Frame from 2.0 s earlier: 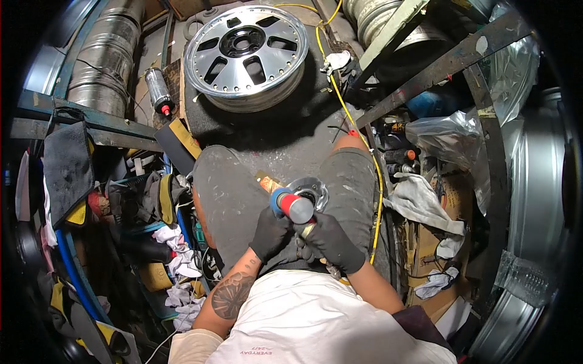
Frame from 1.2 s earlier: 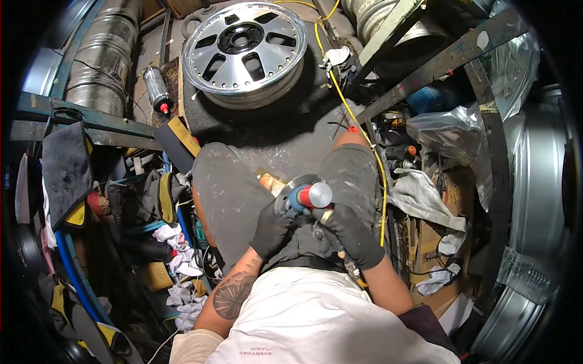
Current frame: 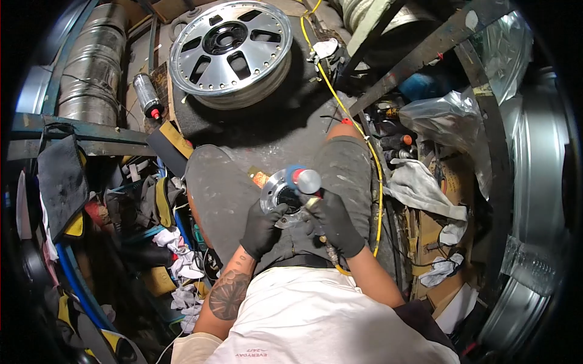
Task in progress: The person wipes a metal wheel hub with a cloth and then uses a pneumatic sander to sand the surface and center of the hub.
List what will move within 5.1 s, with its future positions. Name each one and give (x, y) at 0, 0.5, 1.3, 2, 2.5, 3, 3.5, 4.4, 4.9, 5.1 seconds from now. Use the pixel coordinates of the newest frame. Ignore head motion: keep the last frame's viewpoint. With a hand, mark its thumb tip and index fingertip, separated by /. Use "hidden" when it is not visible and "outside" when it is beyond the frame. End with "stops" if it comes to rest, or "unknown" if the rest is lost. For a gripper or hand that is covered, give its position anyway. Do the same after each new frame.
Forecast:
round silver wheel hub cap with black center: (287, 196) (287, 197) (289, 194) (292, 196) (291, 195) (291, 198) (287, 196) (277, 189) (228, 234) (231, 233)
red pneumatic sander with blue pad: (304, 179) (300, 177) (324, 187) (331, 185) (319, 194) (326, 189) (323, 191) (326, 169) (290, 181) (260, 202)
left hand: (287, 206)/(289, 195) (288, 206)/(291, 193) (288, 206)/(288, 188) (293, 205)/(297, 196) (288, 205)/(293, 194) (288, 208)/(292, 200) (282, 204)/(286, 194) (272, 197)/(273, 183) (217, 238)/(210, 222) (216, 239)/(198, 227)
right hand: (307, 195)/(299, 195) (302, 199)/(296, 193) (339, 195)/(321, 205) (350, 190)/(327, 205) (325, 210)/(315, 210) (326, 210)/(322, 205) (322, 210)/(319, 211) (319, 195)/(323, 183) (300, 210)/(294, 196) (278, 219)/(270, 206)

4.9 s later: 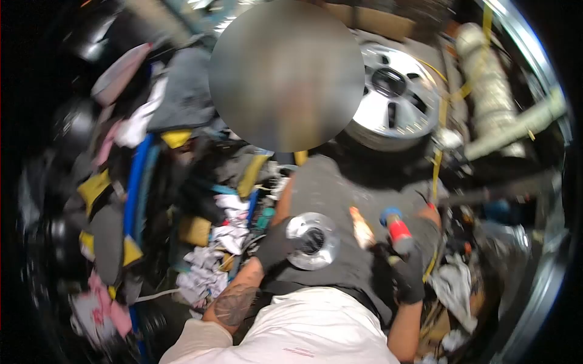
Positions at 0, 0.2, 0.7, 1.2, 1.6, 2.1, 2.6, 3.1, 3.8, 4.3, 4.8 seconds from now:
red pneumatic sander with blue pad: (399, 233) (367, 234) (391, 276) (387, 286) (386, 288) (386, 288) (386, 288) (386, 288) (386, 288) (386, 288) (387, 283)
yellow and grey microfiber cloth: (92, 241) (92, 241) (92, 241) (80, 251) (115, 356) outside (380, 355) (407, 351) (400, 352) (276, 333) hidden
left hand: (307, 239)/(305, 223) (302, 239)/(287, 218) (94, 273)/(95, 273) (59, 285)/(59, 268) unknown
right hand: (389, 257)/(389, 244) (367, 254)/(365, 241) (381, 290)/(397, 267) (394, 291)/(399, 280) (519, 272)/(526, 236) unknown

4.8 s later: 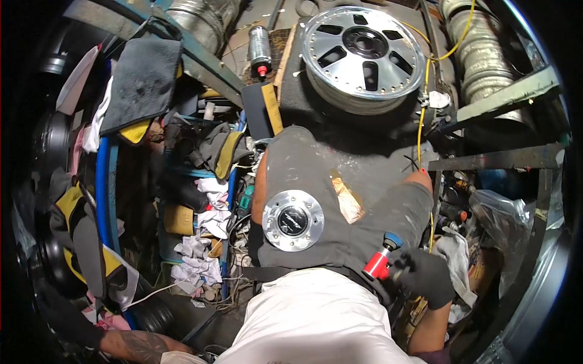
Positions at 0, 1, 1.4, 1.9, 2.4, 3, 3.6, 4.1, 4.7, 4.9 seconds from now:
round silver wheel hub cap with black center: (292, 220) (336, 211) (350, 227) (349, 226) (350, 227) (347, 224) (346, 226) (343, 223) (343, 221) (341, 227)
red pneumatic sander with blue pad: (378, 263) (393, 263) (390, 236) (383, 218) (386, 226) (366, 238) (376, 222) (360, 215) (390, 221) (376, 225)
left hand: (46, 284)/(42, 284) (332, 215)/(339, 197) (350, 227)/(357, 213) (349, 227)/(355, 213) (350, 230)/(355, 215) (346, 230)/(352, 216) (347, 232)/(350, 219) (343, 230)/(349, 220) (340, 228)/(343, 207) (344, 236)/(348, 216)
right hand: (395, 271)/(404, 257) (395, 289)/(393, 266) (383, 261)/(382, 249) (374, 240)/(372, 241) (385, 246)/(377, 254) (367, 263)/(369, 253) (379, 251)/(374, 254) (364, 243)/(368, 232) (385, 250)/(387, 239) (377, 256)/(373, 247)

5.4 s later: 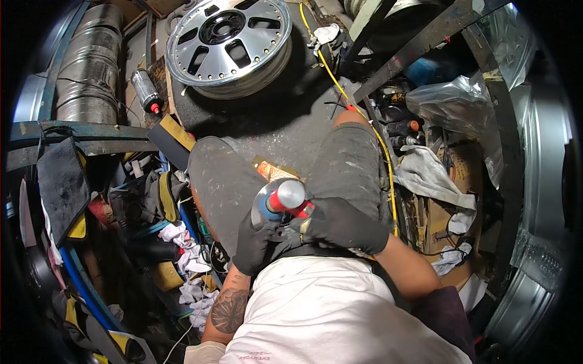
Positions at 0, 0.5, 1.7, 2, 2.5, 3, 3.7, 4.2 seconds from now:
round silver wheel hub cap with black center: (280, 209) (279, 206) (275, 205) (276, 205) (273, 206) (276, 207) (264, 216) (264, 216)
red pneumatic sander with blue pad: (284, 198) (267, 200) (286, 183) (290, 182) (287, 189) (290, 183) (285, 201) (280, 206)
left hand: (277, 222)/(276, 206) (274, 222)/(274, 209) (274, 217)/(271, 202) (274, 214)/(271, 198) (270, 216)/(269, 200) (272, 217)/(269, 197) (258, 218)/(257, 203) (259, 218)/(258, 203)
right hand: (300, 226)/(302, 220) (284, 230)/(286, 212) (297, 213)/(300, 201) (298, 210)/(300, 198) (297, 217)/(300, 194) (298, 213)/(301, 192) (296, 227)/(298, 206) (292, 231)/(294, 207)

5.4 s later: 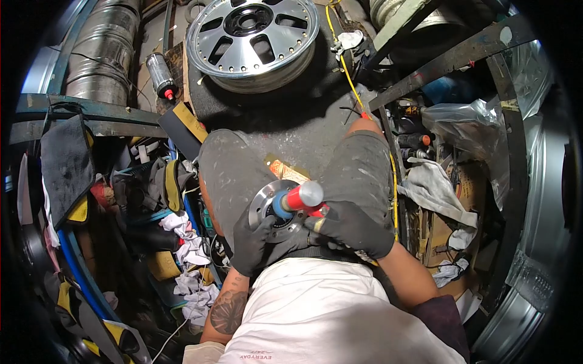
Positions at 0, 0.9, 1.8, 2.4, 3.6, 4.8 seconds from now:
red pneumatic sander with blue pad: (301, 197) (309, 190) (309, 197) (286, 199) (290, 196) (275, 223)
left hand: (272, 217)/(267, 199) (273, 225)/(269, 204) (280, 227)/(278, 206) (272, 219)/(273, 200) (266, 222)/(267, 203) (275, 236)/(263, 204)
right hand: (311, 225)/(313, 227) (314, 223)/(314, 212) (319, 221)/(317, 227) (301, 228)/(301, 211) (302, 229)/(305, 214) (293, 245)/(300, 233)

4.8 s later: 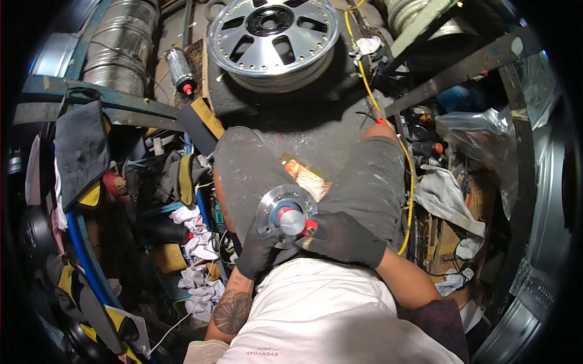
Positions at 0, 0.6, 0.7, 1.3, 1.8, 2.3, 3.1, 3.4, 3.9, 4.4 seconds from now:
round silver wheel hub cap with black center: (286, 215) (288, 220) (287, 220) (284, 218) (285, 213) (284, 219) (280, 219) (286, 219) (277, 225) (275, 224)
red pneumatic sander with blue pad: (290, 219) (321, 191) (309, 194) (288, 206) (271, 211) (308, 190) (295, 207) (304, 209) (306, 196) (294, 184)
left hand: (289, 232)/(278, 201) (281, 228)/(282, 207) (281, 231)/(282, 212) (281, 229)/(282, 212) (280, 229)/(282, 213) (275, 225)/(276, 206) (276, 227)/(274, 207) (282, 230)/(275, 208) (272, 232)/(268, 213) (269, 230)/(269, 213)
right hand: (306, 243)/(313, 231) (326, 221)/(324, 217) (316, 222)/(316, 213) (301, 233)/(303, 214) (290, 233)/(293, 216) (316, 222)/(315, 206) (306, 233)/(304, 218) (316, 232)/(313, 231) (316, 226)/(315, 222) (299, 222)/(301, 214)

